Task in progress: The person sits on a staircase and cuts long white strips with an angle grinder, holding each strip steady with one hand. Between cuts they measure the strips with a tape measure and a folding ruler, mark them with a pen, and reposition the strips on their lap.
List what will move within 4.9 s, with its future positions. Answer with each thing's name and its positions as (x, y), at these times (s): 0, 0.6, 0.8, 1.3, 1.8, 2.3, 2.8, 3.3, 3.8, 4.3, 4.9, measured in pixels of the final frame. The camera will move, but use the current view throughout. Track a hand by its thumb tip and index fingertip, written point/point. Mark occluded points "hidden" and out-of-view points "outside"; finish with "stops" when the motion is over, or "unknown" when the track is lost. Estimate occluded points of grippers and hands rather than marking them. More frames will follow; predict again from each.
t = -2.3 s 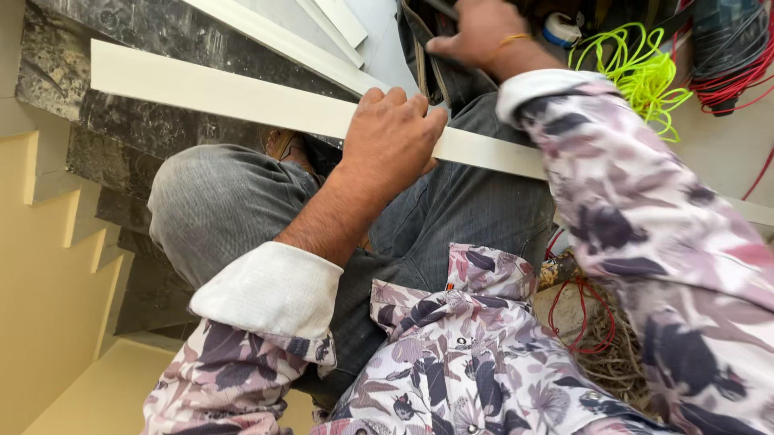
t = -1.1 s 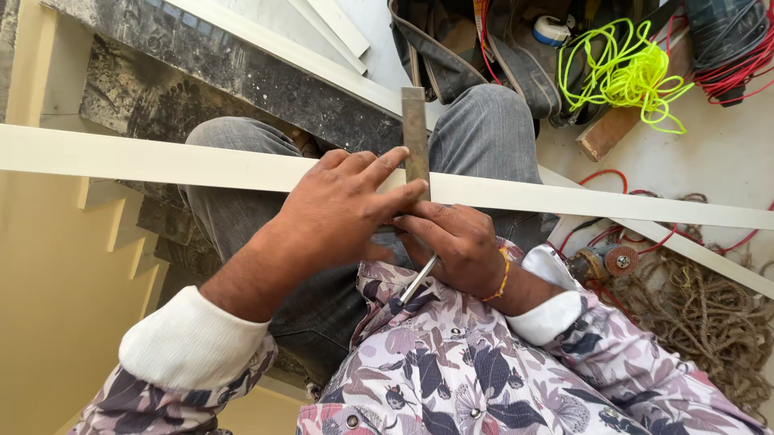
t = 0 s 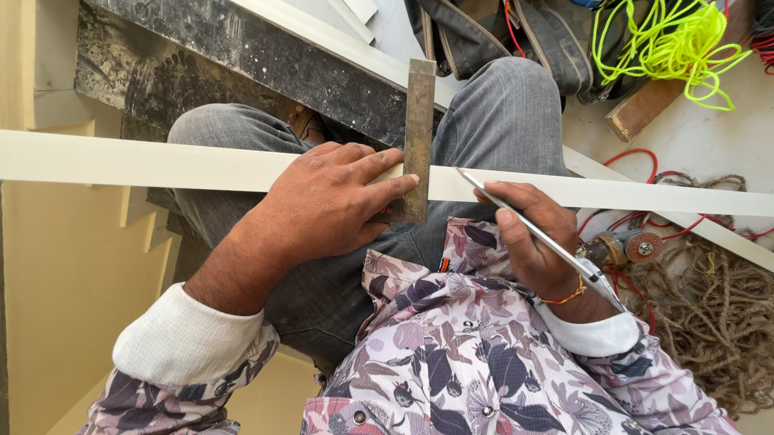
white strip (main piece): (387, 179) (391, 179) (391, 178) (391, 179) (387, 181) (394, 185) (393, 187) (395, 188) (396, 192) (391, 182) (393, 183)
metal try square: (417, 145) (419, 145) (418, 144) (419, 143) (402, 143) (422, 141) (424, 142) (425, 142) (427, 145) (406, 154) (417, 151)
striped pencil: (530, 226) (500, 223) (479, 229) (491, 221) (503, 183) (498, 194) (504, 236) (494, 241) (517, 182) (491, 179) (489, 180)
left hand: (381, 225)/(413, 177) (384, 229)/(415, 178) (383, 228)/(415, 177) (385, 227)/(415, 176) (383, 219)/(396, 190) (383, 230)/(410, 187) (386, 228)/(412, 190) (385, 232)/(412, 190) (390, 228)/(412, 196) (381, 222)/(402, 200) (380, 233)/(410, 200)
right hand: (503, 208)/(491, 186) (476, 209)/(471, 185) (464, 228)/(461, 200) (470, 207)/(467, 182) (463, 199)/(472, 168) (461, 202)/(476, 178) (493, 228)/(492, 208) (480, 233)/(478, 218) (492, 196)/(491, 175) (458, 216)/(470, 172) (455, 213)/(468, 173)

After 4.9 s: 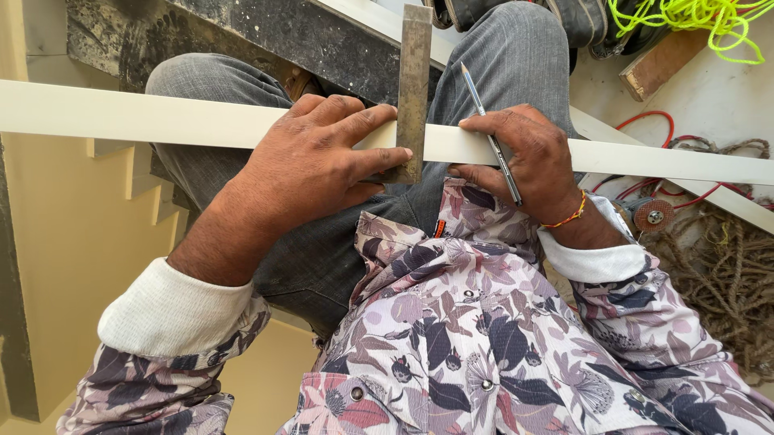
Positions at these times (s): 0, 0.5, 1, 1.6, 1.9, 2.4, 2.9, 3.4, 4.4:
white strip (main piece): (387, 138) (388, 138) (390, 138) (394, 139) (421, 128) outside (488, 62) (527, 47) (567, 98)
metal try square: (412, 99) (415, 99) (415, 99) (414, 100) (414, 85) (404, 61) outside stops
striped pencil: (491, 134) (490, 134) (505, 167) (542, 143) (513, 112) (638, 9) (607, 65) (622, 146) hidden
left hand: (375, 192)/(405, 154) (377, 194)/(407, 156) (379, 191)/(408, 156) (378, 190)/(391, 149) (376, 211)/(380, 156) (366, 114)/(373, 84) (395, 34)/(420, 1) (421, 41)/outside (435, 95)/(446, 42)
right hand: (454, 172)/(468, 127) (454, 172)/(467, 128) (498, 161)/(491, 135) (517, 168)/(518, 143) (486, 155)/(501, 111) (579, 64)/(616, 16) (567, 105)/(593, 65) (609, 136)/(618, 122) (619, 232)/(621, 239)

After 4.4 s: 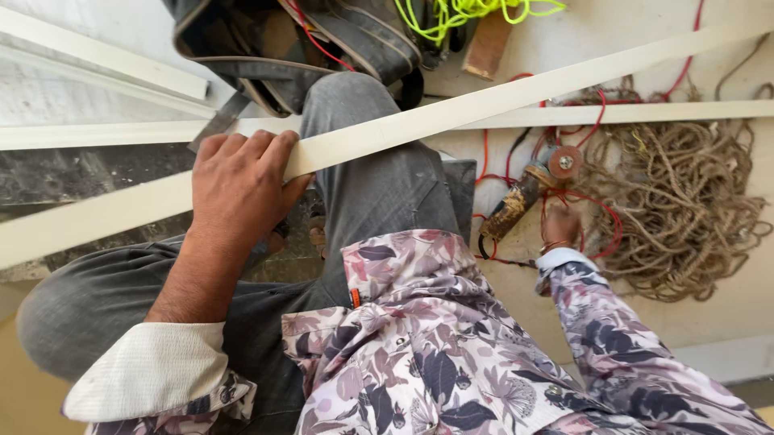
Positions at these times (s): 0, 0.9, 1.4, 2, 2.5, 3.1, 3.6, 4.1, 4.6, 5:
white strip (main piece): (411, 126) (364, 129) (364, 129) (368, 127) (413, 105) stops
worn yellow angle grinder: (520, 199) (606, 196) (565, 160) (559, 170) (538, 191) (533, 178) stops
left hand: (306, 175)/(289, 134) (463, 241)/(446, 169) (491, 296)/(516, 205) (364, 178)/(346, 109) (409, 126)/(390, 101) (421, 124)/(400, 90) (422, 123)/(399, 88) (422, 124)/(401, 86) (423, 124)/(402, 90) (423, 125)/(401, 94)
right hand: (543, 187)/(550, 190) (612, 231)/(575, 176) (642, 158)/(557, 128) (575, 161)/(550, 136) (523, 181)/(519, 158) (515, 169)/(514, 157) (516, 167)/(515, 152) stops

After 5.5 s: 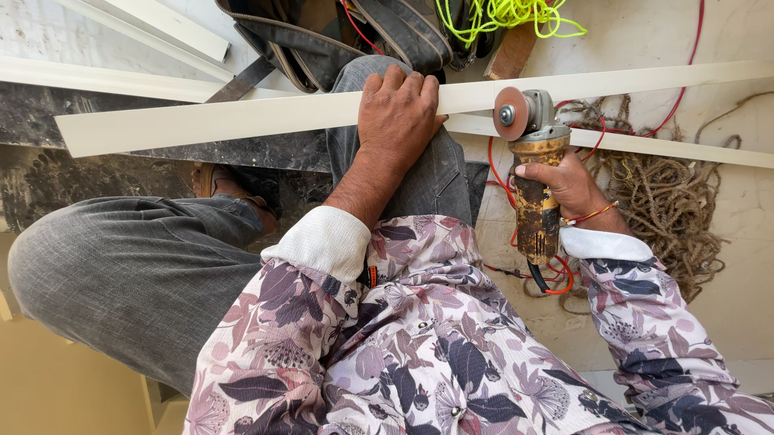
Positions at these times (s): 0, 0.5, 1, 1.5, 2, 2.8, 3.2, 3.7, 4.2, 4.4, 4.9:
worn yellow angle grinder: (538, 180) (537, 172) (534, 179) (533, 176) (533, 171) (531, 167) (531, 166) (532, 164) (553, 152) (562, 162) (537, 186)
left hand: (441, 119)/(426, 85) (442, 119)/(425, 88) (442, 118)/(425, 90) (443, 118)/(424, 89) (441, 119)/(423, 90) (437, 118)/(422, 86) (436, 118)/(422, 87) (435, 118)/(421, 87) (437, 115)/(420, 92) (429, 99)/(421, 81) (425, 114)/(419, 84)
right hand: (522, 171)/(522, 155) (522, 163)/(521, 149) (517, 171)/(518, 157) (517, 167)/(517, 152) (518, 162)/(518, 148) (514, 157)/(514, 144) (515, 155)/(514, 144) (515, 152)/(515, 143) (551, 142)/(541, 123) (560, 152)/(549, 128) (526, 178)/(522, 161)

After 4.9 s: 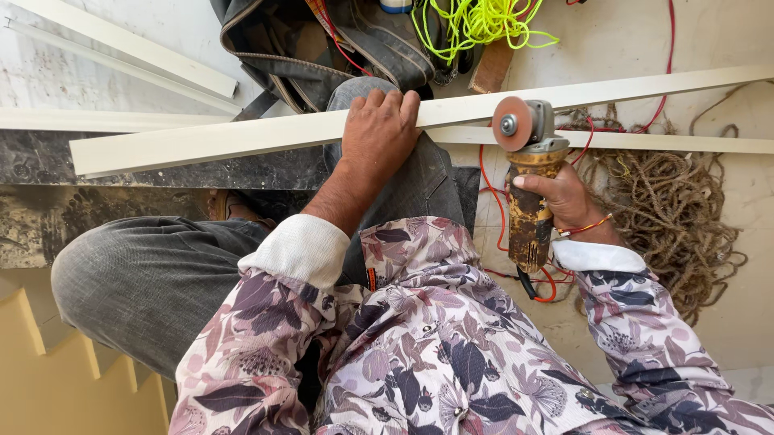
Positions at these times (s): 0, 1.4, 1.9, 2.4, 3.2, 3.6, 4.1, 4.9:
worn yellow angle grinder: (532, 188) (518, 189) (518, 184) (515, 185) (513, 181) (512, 180) (512, 180) (515, 170)
left hand: (418, 129)/(410, 101) (433, 128)/(419, 105) stops
right hand: (520, 181)/(516, 166) (504, 181)/(502, 164) (503, 178)/(501, 166) (500, 177)/(499, 166) (498, 172)/(498, 161) (499, 172)/(496, 161) (497, 172)/(496, 162) (500, 163)/(500, 153)

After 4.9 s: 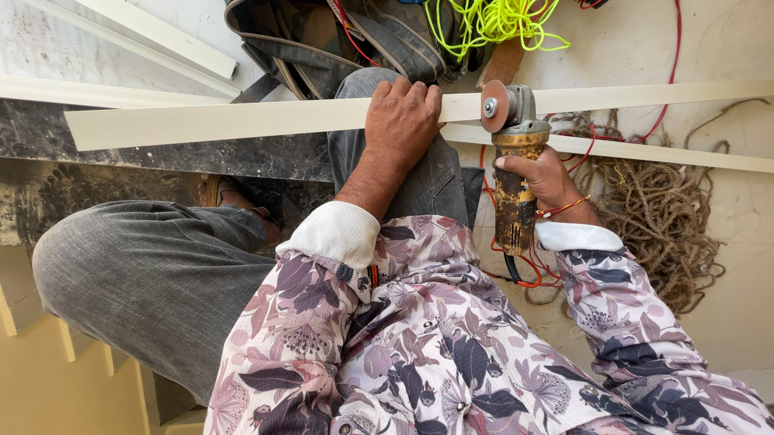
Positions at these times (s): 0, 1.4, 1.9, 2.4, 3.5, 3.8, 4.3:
white strip (main piece): (443, 108) (422, 108) (345, 129) (397, 179) (370, 212) (248, 148) (68, 45)
worn yellow angle grinder: (516, 172) (515, 175) (559, 164) (550, 143) (526, 154) (552, 186) (521, 208)
left hand: (440, 124)/(425, 103) (443, 122)/(426, 103) (461, 139)/(436, 97) (516, 218)/(519, 202) (471, 266)/(505, 210) (380, 199)/(391, 134) (193, 99)/(197, 68)
right hand: (502, 163)/(502, 153) (501, 167)/(499, 156) (573, 145)/(553, 130) (572, 123)/(540, 123) (516, 162)/(506, 155) (533, 178)/(535, 173) (506, 187)/(514, 191)

